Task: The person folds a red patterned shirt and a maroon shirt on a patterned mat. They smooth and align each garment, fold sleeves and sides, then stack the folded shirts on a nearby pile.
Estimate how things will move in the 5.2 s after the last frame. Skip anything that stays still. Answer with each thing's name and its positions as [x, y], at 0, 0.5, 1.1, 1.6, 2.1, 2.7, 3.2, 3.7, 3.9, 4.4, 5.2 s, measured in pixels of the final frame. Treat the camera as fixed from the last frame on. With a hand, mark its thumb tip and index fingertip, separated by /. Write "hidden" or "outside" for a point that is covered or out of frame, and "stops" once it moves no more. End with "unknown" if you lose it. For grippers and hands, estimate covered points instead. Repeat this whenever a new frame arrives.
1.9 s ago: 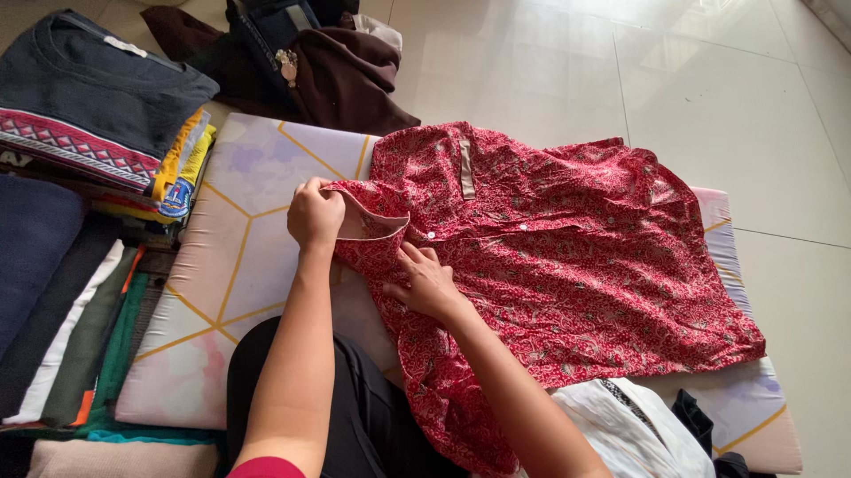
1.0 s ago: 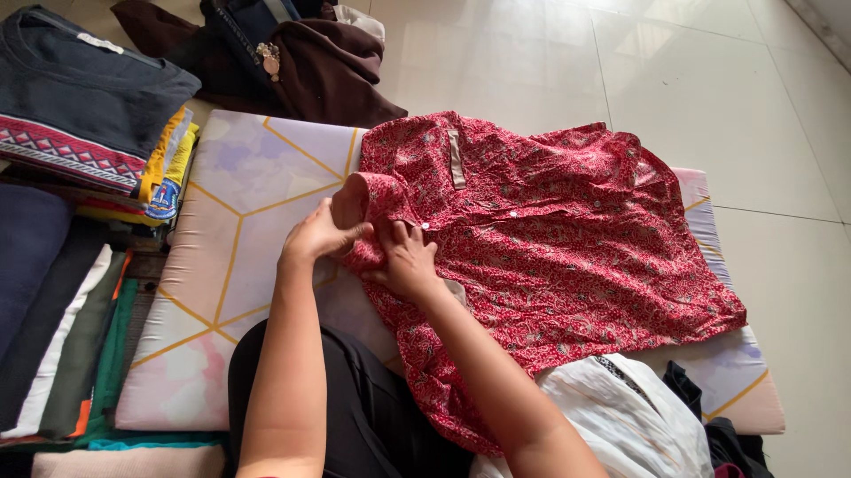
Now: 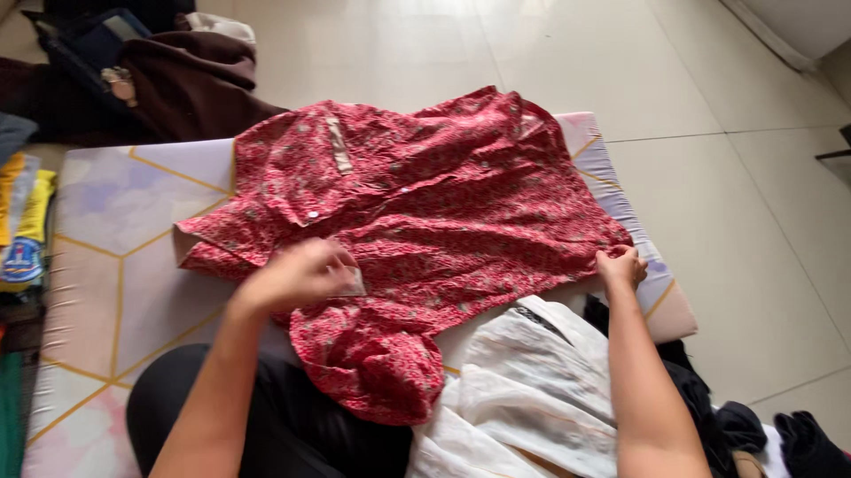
red patterned shirt: [419, 219] [445, 218] [431, 176] [422, 173] [423, 180] [430, 212] [426, 205] [428, 210] stops
left hand: [352, 280]/[352, 265] [416, 390]/[433, 371] [342, 154]/[305, 101] [281, 238]/[256, 233] [238, 256]/[228, 260] [257, 291]/[240, 276] [466, 259]/[461, 217] [490, 255]/[501, 252] [499, 263]/[500, 248] [487, 261]/[474, 245] [484, 276]/[479, 260]
right hand: [599, 251]/[625, 244] [647, 269]/[649, 274] [591, 171]/[614, 152] [589, 187]/[620, 180] [632, 198]/[639, 194] [619, 280]/[629, 280] [571, 202]/[584, 175] [586, 196]/[593, 196] [594, 214]/[593, 211] [596, 230]/[597, 224] [593, 227]/[594, 227]

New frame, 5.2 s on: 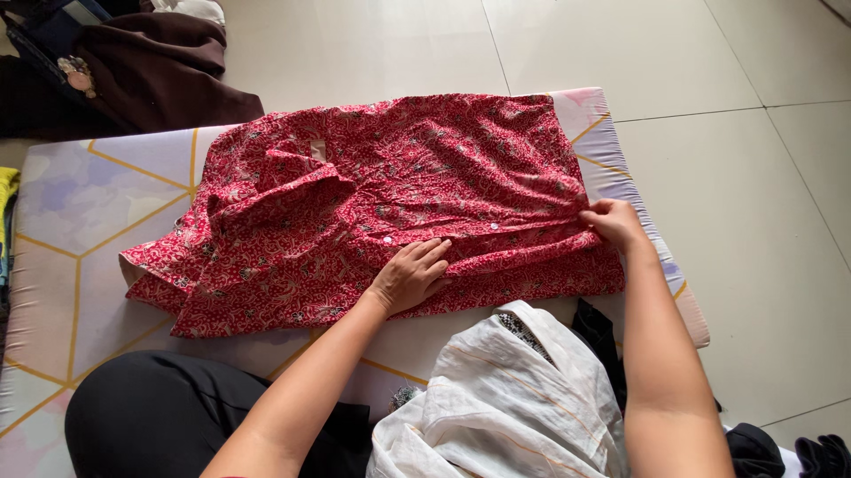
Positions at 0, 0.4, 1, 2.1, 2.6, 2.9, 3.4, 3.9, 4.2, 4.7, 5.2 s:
red patterned shirt: [395, 212] [394, 211] [389, 213] [340, 221] [373, 218] [368, 216] [375, 217] [380, 215] [376, 216] [384, 220] [395, 229]
left hand: [449, 280]/[443, 262] [440, 267]/[432, 257] [296, 212]/[268, 198] [221, 263]/[223, 255] [231, 263]/[233, 255] [234, 264]/[232, 257] [224, 258]/[219, 251] [230, 268]/[239, 252] [199, 274]/[191, 261] [185, 269]/[153, 266] [237, 332]/[281, 280]
right hand: [582, 215]/[585, 213] [590, 187]/[598, 192] [495, 202]/[505, 187] [415, 94]/[387, 74] [527, 219]/[541, 208] [517, 177]/[521, 155] [563, 225]/[559, 212] [611, 236]/[607, 216] [597, 244]/[613, 247] [581, 260]/[615, 278] [597, 260]/[648, 263]

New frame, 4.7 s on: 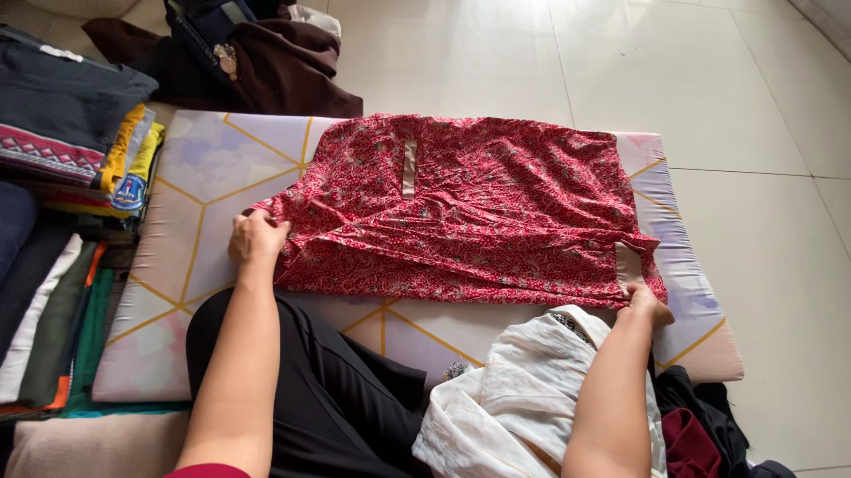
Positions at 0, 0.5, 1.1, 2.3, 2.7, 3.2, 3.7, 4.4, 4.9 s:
red patterned shirt: [459, 212] [470, 220] [478, 239] [470, 216] [468, 230] [474, 236] [473, 239] [453, 260] [458, 254]
left hand: [287, 224]/[261, 217] [324, 282]/[371, 244] [345, 301]/[354, 289] [458, 111]/[465, 100] [344, 169]/[344, 127] [337, 195]/[352, 174] [374, 196]/[394, 186] [333, 217]/[348, 206] [312, 179]/[306, 183]
right hand: [629, 281]/[659, 304] [646, 281]/[694, 292] [675, 307]/[712, 297] [453, 127]/[479, 92] [611, 144]/[593, 155] [541, 175]/[539, 168] [552, 159]/[547, 153] [597, 237]/[599, 231] [606, 194]/[607, 189]

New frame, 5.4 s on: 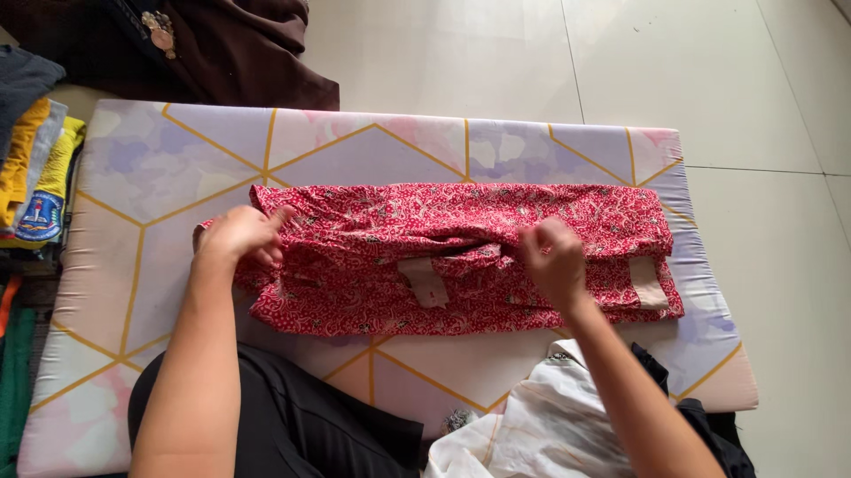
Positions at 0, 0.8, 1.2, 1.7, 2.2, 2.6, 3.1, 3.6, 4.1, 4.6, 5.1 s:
left hand: [291, 206]/[274, 238] [304, 210]/[290, 228] [319, 243]/[322, 253] [300, 218]/[272, 234] [275, 204]/[277, 194] [340, 217]/[331, 183] [371, 253]/[379, 218] [326, 214]/[368, 233] [356, 244]/[349, 240] [364, 258]/[353, 233] [359, 244]/[356, 236]
right hand: [520, 234]/[530, 241] [534, 279]/[531, 272] [630, 253]/[636, 242] [637, 258]/[653, 247] [651, 263]/[679, 255] [552, 219]/[577, 201] [453, 392]/[441, 348] [686, 256]/[701, 224] [613, 258]/[618, 253] [530, 217]/[534, 221] [633, 234]/[623, 205]

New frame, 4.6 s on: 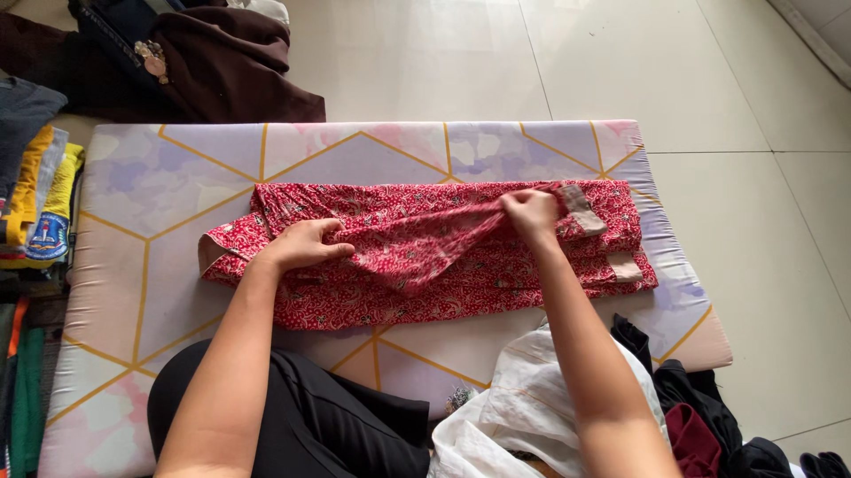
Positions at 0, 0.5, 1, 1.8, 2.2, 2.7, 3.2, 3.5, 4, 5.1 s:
red patterned shirt: [439, 252] [437, 251] [439, 258] [437, 253] [449, 254] [451, 252] [447, 264] [432, 254] [413, 254] [380, 259]
left hand: [354, 249]/[342, 228] [349, 236]/[345, 230] [407, 261]/[404, 218] [372, 241]/[354, 209] [276, 286]/[255, 288] [242, 290]/[222, 274] [459, 272]/[450, 234] [474, 252]/[464, 216] [590, 254]/[573, 232] [472, 228]/[440, 206]
right hand: [508, 199]/[513, 203] [602, 201]/[591, 176] [590, 230]/[584, 223] [525, 228]/[544, 211] [521, 234]/[544, 211] [504, 253]/[525, 224] [552, 244]/[577, 226] [622, 239]/[649, 247] [628, 245]/[630, 238] [496, 247]/[511, 213]

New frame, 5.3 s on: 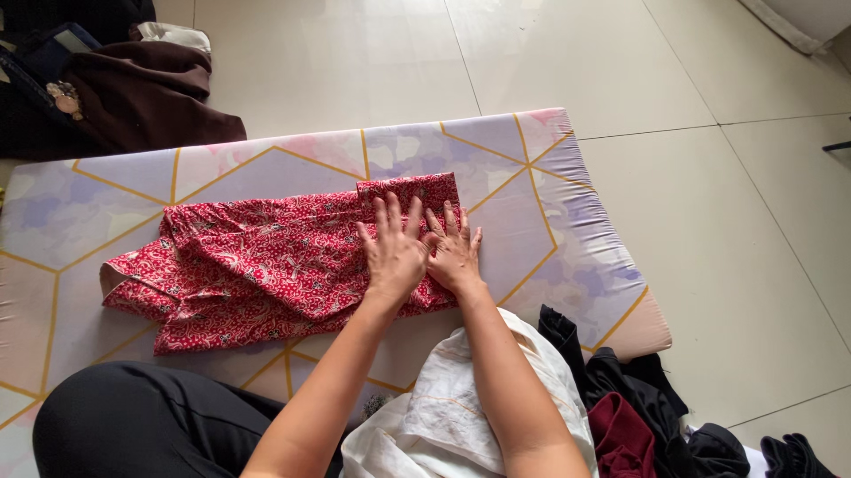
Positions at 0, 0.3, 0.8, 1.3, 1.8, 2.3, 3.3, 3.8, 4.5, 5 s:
red patterned shirt: [303, 266] [301, 269] [298, 277] [306, 265] [252, 268] [240, 273] [251, 272] [264, 264] [284, 259] [352, 251]
left hand: [428, 240]/[406, 202] [417, 282]/[401, 234] [412, 231]/[386, 204] [392, 228]/[386, 226] [261, 230]/[301, 230] [278, 240]/[245, 212] [201, 240]/[154, 249] [178, 265]/[149, 287] [274, 257]/[270, 226] [312, 243]/[280, 202]
right hand: [413, 249]/[428, 212] [416, 243]/[427, 217] [411, 228]/[425, 197] [445, 258]/[459, 236] [268, 316]/[263, 251] [291, 245]/[306, 214] [253, 295]/[273, 246] [239, 316]/[241, 254] [333, 252]/[325, 213] [449, 243]/[445, 209]

